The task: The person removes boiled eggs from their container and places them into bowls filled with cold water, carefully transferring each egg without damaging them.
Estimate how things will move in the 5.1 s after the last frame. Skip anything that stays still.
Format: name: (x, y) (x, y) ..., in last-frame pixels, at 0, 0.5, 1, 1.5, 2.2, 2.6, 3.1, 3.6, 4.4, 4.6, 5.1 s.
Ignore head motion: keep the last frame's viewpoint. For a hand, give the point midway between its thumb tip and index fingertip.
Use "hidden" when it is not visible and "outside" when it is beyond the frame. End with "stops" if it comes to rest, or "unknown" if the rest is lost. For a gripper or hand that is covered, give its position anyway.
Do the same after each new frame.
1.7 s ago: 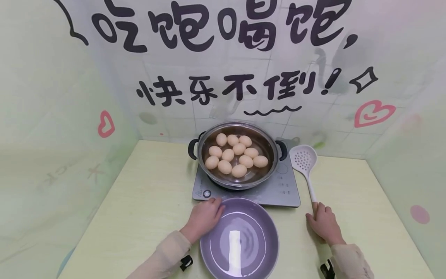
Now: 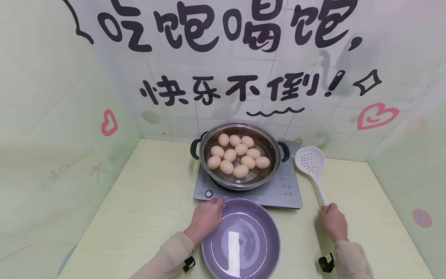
white slotted spoon with wooden handle end: (318, 183) (326, 180) (312, 165) (284, 166) (274, 175) (269, 179) (264, 178) (264, 178) (278, 178) (284, 186) (293, 211)
brown boiled egg: (241, 171) (241, 171) (241, 171) (241, 171) (236, 179) (233, 179) (231, 176) (234, 177) (250, 173) (254, 181) (261, 203)
right hand: (321, 207) (329, 208) (328, 194) (305, 186) (295, 189) (291, 191) (286, 191) (285, 189) (303, 194) (310, 204) (325, 235)

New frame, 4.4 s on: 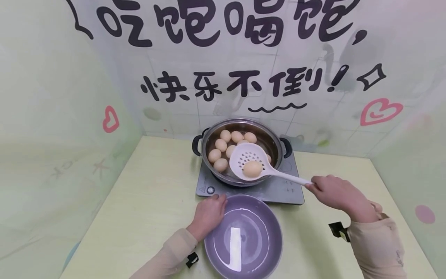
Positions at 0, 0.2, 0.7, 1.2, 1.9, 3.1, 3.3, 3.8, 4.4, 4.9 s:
white slotted spoon with wooden handle end: (280, 174) (286, 182) (295, 207) (290, 234) (280, 237) (285, 208) (282, 189) (271, 161) (264, 165) (260, 172)
brown boiled egg: (252, 169) (256, 177) (263, 199) (257, 228) (248, 238) (227, 217) stops
right hand: (305, 190) (312, 200) (327, 231) (321, 256) (308, 254) (312, 226) (307, 209) (291, 183) (282, 184) (279, 189)

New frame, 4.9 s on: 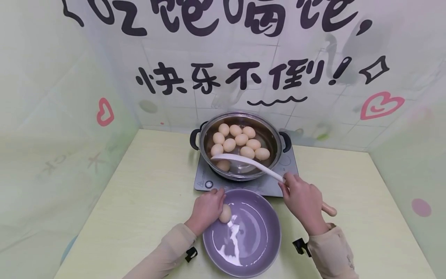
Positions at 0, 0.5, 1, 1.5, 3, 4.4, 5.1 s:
white slotted spoon with wooden handle end: (259, 167) (259, 170) (261, 169) (262, 171) (279, 176) (282, 230) (278, 236)
brown boiled egg: (223, 164) (231, 169) (233, 168) (232, 167) (244, 171) (246, 229) (242, 257)
right hand: (278, 184) (278, 189) (282, 188) (282, 188) (304, 198) (306, 251) (300, 253)

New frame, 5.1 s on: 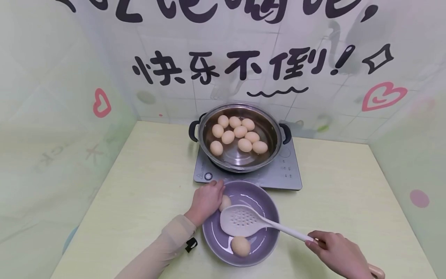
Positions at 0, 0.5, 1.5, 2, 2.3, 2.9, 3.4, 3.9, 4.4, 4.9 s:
white slotted spoon with wooden handle end: (277, 226) (279, 215) (265, 156) (257, 148) (253, 150) (251, 157) (256, 163) (262, 163) stops
brown boiled egg: (240, 246) (222, 229) stops
brown boiled egg: (216, 148) (216, 148) (216, 148) (216, 148) (216, 148) (219, 155) (226, 159) stops
right hand: (298, 243) (302, 233) (282, 179) (271, 169) (267, 170) (266, 176) (273, 180) (278, 180) stops

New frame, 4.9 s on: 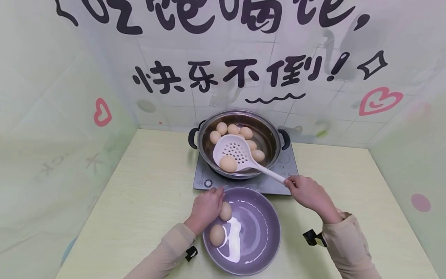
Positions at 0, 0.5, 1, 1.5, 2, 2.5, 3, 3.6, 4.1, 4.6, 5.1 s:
white slotted spoon with wooden handle end: (262, 169) (264, 168) (271, 172) (281, 195) (284, 217) (278, 230) (277, 237) (278, 225) (283, 180) (274, 151) (269, 155)
brown boiled egg: (228, 164) (230, 162) (236, 165) (244, 186) (246, 209) (241, 229) (234, 257) stops
right hand: (281, 185) (282, 184) (292, 192) (303, 217) (307, 240) (301, 250) (299, 254) (302, 244) (308, 202) (294, 174) (285, 173)

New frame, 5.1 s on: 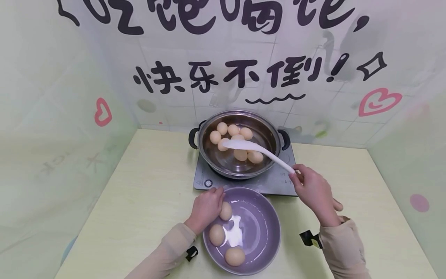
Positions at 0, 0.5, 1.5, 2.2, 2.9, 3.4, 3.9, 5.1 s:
white slotted spoon with wooden handle end: (269, 155) (266, 159) (265, 168) (265, 169) (264, 169) (265, 169) (272, 167) (280, 202)
brown boiled egg: (240, 154) (241, 159) (239, 169) (236, 168) (235, 165) (235, 165) (240, 162) (245, 198)
right hand: (285, 173) (282, 175) (284, 183) (283, 185) (284, 185) (285, 182) (293, 182) (306, 223)

